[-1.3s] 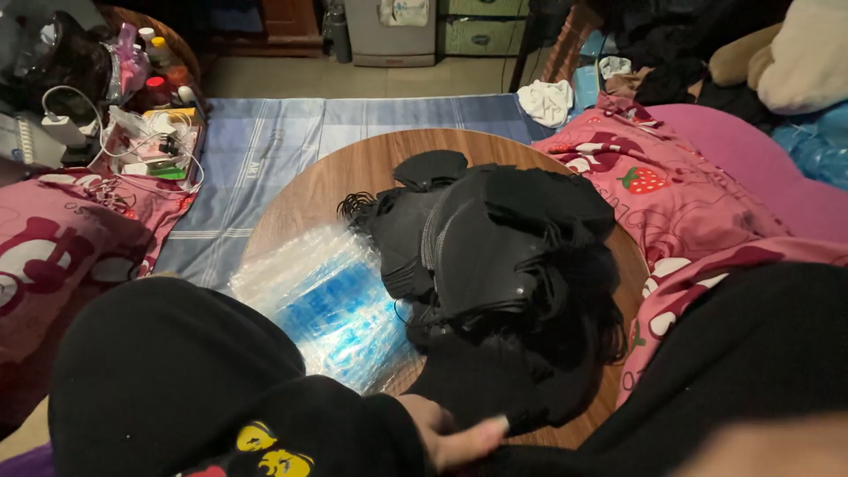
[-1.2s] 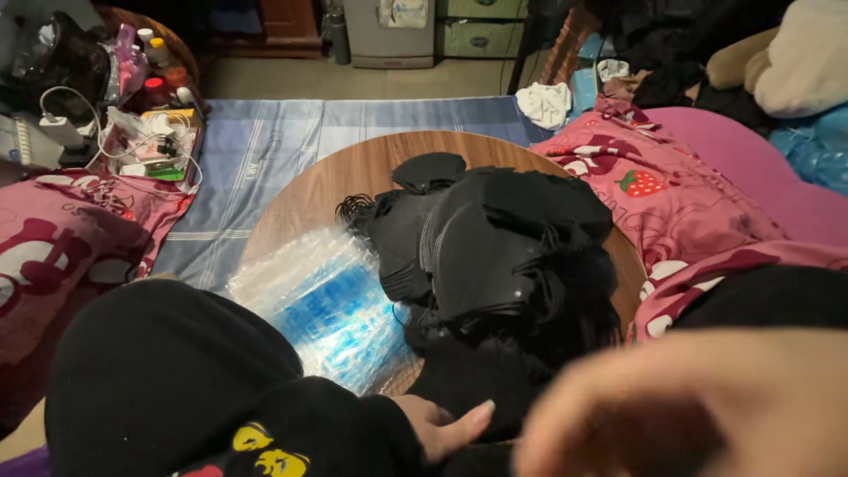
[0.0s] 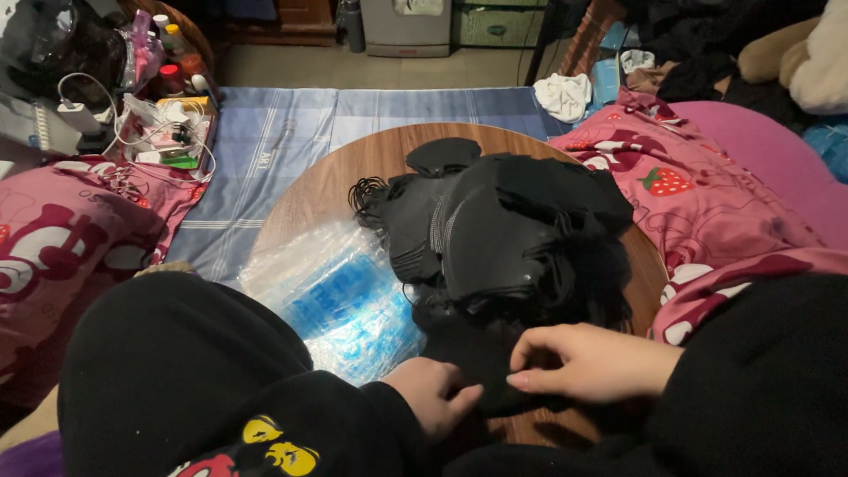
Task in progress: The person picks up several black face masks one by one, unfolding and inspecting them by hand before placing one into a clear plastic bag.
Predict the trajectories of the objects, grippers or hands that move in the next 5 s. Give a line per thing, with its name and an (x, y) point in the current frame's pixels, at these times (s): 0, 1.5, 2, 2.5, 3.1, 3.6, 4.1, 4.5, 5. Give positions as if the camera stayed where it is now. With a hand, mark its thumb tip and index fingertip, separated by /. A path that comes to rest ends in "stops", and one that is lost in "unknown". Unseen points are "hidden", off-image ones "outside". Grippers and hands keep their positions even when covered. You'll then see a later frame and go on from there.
black face mask: hidden hidden hidden (574, 227) (569, 231) (572, 214) (515, 225) (474, 254) (465, 268)
stack of black face masks: (559, 199) (533, 211) (568, 221) (572, 214) (571, 199) stops
left hand: (475, 396)/(456, 409) (468, 366)/(459, 371) (465, 358)/(462, 364) (486, 369)/(476, 384) (502, 342)/(506, 357) (486, 308)/(496, 314) (449, 246)/(488, 262) (449, 256)/(483, 270) (467, 265)/(499, 282)
right hand: (524, 384)/(523, 378) (550, 199)/(553, 204) (599, 226)/(605, 220) (575, 234)/(599, 212) (563, 248)/(594, 226) (583, 213)/(616, 188) (523, 228)/(517, 206) (506, 244)/(521, 247) (487, 275)/(488, 252)

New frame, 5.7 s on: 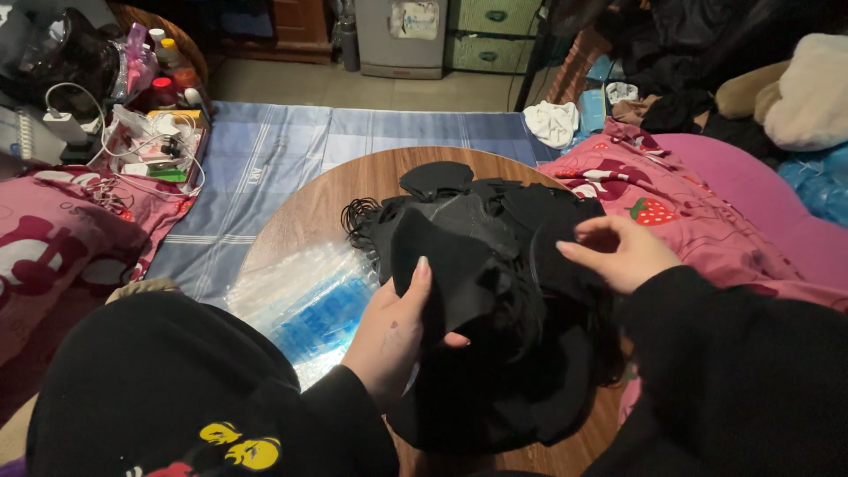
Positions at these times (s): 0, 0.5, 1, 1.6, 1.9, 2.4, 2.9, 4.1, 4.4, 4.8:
black face mask: (444, 272) (456, 279) (459, 282) (460, 281) (459, 282) (429, 260) (422, 261) hidden hidden hidden
black face mask: (567, 249) (564, 251) (563, 254) (563, 248) (572, 237) (493, 269) (478, 283) (470, 292) (475, 302) (446, 271)
left hand: (425, 262)/(455, 273) (443, 263)/(462, 282) (446, 264)/(465, 284) (447, 264)/(464, 281) (444, 262)/(463, 282) (437, 253)/(461, 281) (451, 255)/(469, 283) (462, 278)/(470, 310) (479, 303)/(478, 342) (417, 244)/(443, 281)
right hand: (567, 251)/(582, 237) (556, 267)/(589, 240) (555, 266)/(585, 243) (555, 261)/(594, 223) (606, 205)/(621, 203) (509, 242)/(519, 222) (484, 256)/(488, 231) (485, 257)/(487, 229) (463, 276)/(450, 247) (524, 272)/(525, 218)

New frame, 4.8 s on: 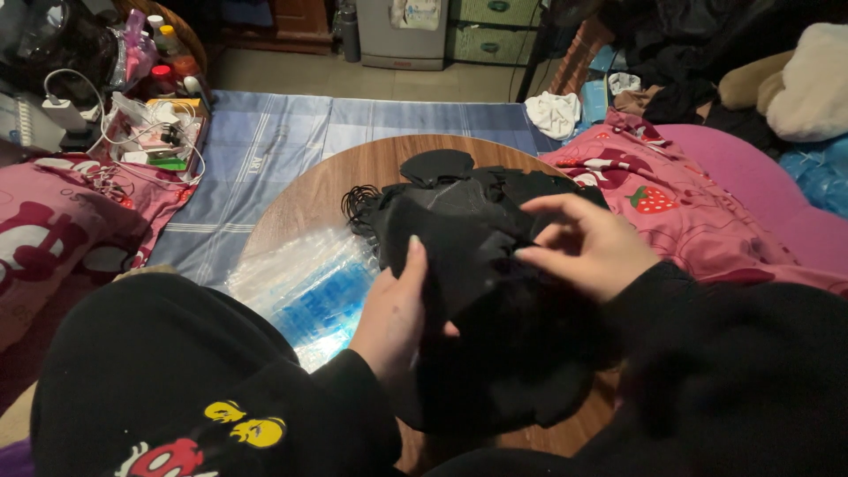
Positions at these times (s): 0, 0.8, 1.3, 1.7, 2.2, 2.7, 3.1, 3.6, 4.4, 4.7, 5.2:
black face mask: (448, 258) (464, 269) (464, 270) (464, 269) (461, 272) hidden hidden hidden hidden hidden hidden
black face mask: hidden (560, 241) (565, 239) (560, 238) (544, 206) (480, 275) (474, 280) (469, 280) (457, 267) (463, 273) (470, 279)
left hand: (420, 230)/(445, 268) (445, 248)/(464, 281) (447, 248)/(468, 281) (451, 245)/(469, 283) (448, 247)/(466, 282) (463, 252)/(473, 285) (467, 266)/(475, 291) (481, 288)/(476, 324) (436, 244)/(463, 282) (459, 251)/(471, 287) (462, 259)/(474, 292)
right hand: (527, 260)/(528, 206) (555, 254)/(594, 228) (570, 233)/(595, 221) (570, 237)/(586, 207) (578, 180)/(589, 166) (489, 254)/(491, 231) (496, 255)/(490, 236) (476, 255)/(476, 206) (520, 279)/(513, 226) (532, 242)/(538, 217) (540, 262)/(569, 224)

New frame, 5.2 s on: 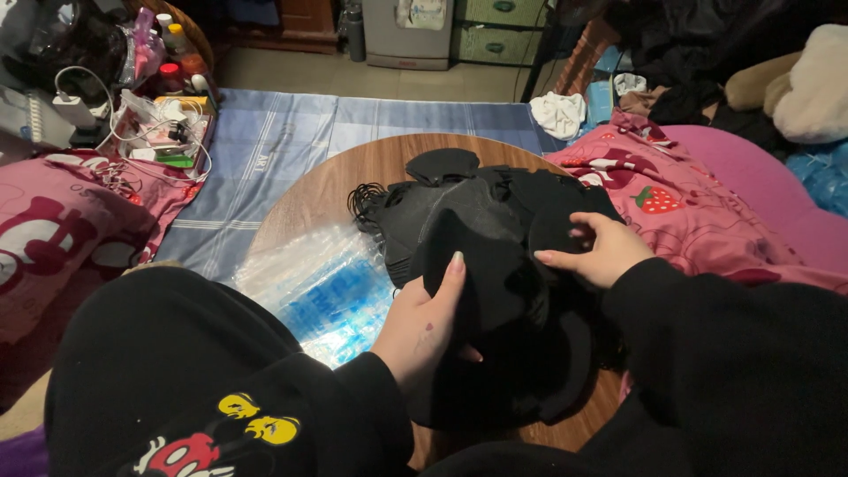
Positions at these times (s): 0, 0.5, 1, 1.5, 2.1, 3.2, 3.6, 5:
black face mask: (474, 274) (473, 273) (471, 273) (437, 247) hidden hidden hidden hidden
black face mask: (563, 238) (562, 239) (579, 225) (503, 243) (479, 272) (475, 278) (480, 288) (478, 272)
left hand: (467, 254)/(479, 287) (461, 253)/(471, 288) (463, 250)/(473, 285) (472, 232)/(480, 279) (485, 246)/(488, 281) (472, 269)/(479, 305) (486, 290)/(488, 317) (467, 247)/(479, 282)
right hand: (545, 258)/(575, 221) (543, 259)/(582, 221) (584, 194)/(595, 189) (516, 224)/(535, 200) (493, 246)/(484, 226) (493, 247)/(493, 210) (479, 271)/(463, 236) (551, 255)/(589, 219)

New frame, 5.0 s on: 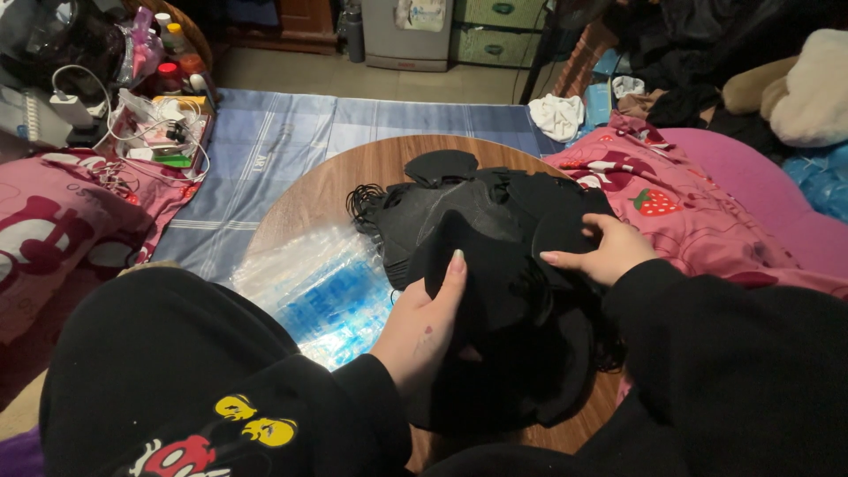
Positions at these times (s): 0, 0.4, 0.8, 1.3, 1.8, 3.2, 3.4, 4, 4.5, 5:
black face mask: (477, 273) (478, 270) (476, 272) (438, 243) hidden hidden hidden hidden hidden hidden
black face mask: (566, 241) (566, 242) (576, 239) (513, 242) (480, 278) (477, 278) (465, 261) (467, 264) stops
left hand: (466, 248)/(479, 284) (466, 248)/(480, 286) (467, 246)/(481, 285) (449, 247)/(481, 277) (487, 263)/(487, 292) (465, 263)/(486, 316) (441, 233)/(469, 285) (460, 235)/(474, 281) stops
right hand: (550, 257)/(588, 221) (548, 263)/(589, 233) (561, 235)/(596, 219) (528, 222)/(540, 198) (493, 246)/(487, 226) (487, 273)/(482, 204) (513, 263)/(514, 214) (552, 255)/(581, 230) (552, 263)/(596, 230) (551, 260)/(586, 208)

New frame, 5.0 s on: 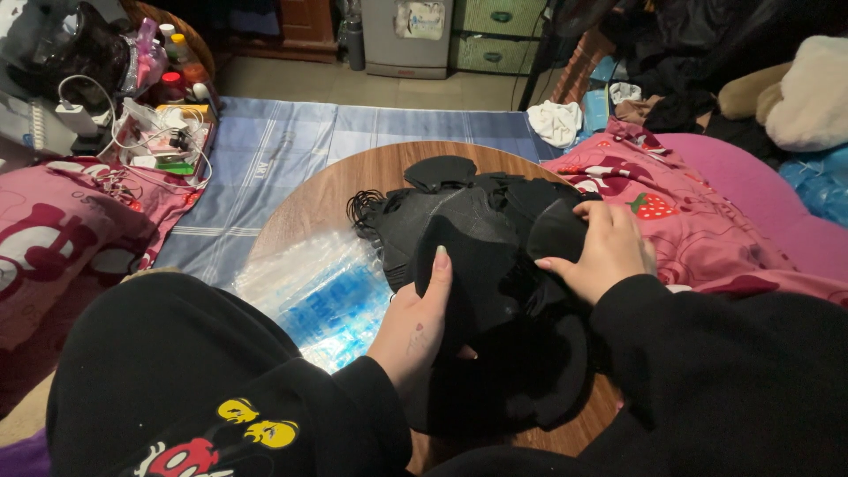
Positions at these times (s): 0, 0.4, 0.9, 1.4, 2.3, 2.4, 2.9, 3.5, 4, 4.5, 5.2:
black face mask: (466, 273) (467, 274) (467, 273) (467, 274) (430, 263) hidden hidden hidden hidden hidden hidden
black face mask: (559, 238) (559, 242) (565, 249) (567, 219) (486, 282) (484, 281) (473, 281) (474, 286) (473, 291) (453, 260) (463, 270)
left hand: (449, 243)/(466, 291) (454, 240)/(466, 290) (462, 239)/(475, 290) (441, 250)/(476, 285) (481, 244)/(478, 288) (487, 255)/(483, 291) (476, 278)/(492, 305) (483, 303)/(484, 327) (475, 306)/(481, 325) (438, 238)/(446, 278) (461, 250)/(463, 285)
right hand: (545, 264)/(579, 212) (548, 262)/(583, 213) (565, 226)/(586, 217) (611, 184)/(603, 181) (503, 241)/(498, 230) (500, 242)/(496, 231) (493, 255)/(486, 238) (484, 260)/(478, 211) (460, 298)/(443, 241) (526, 260)/(525, 201) (557, 270)/(587, 242)

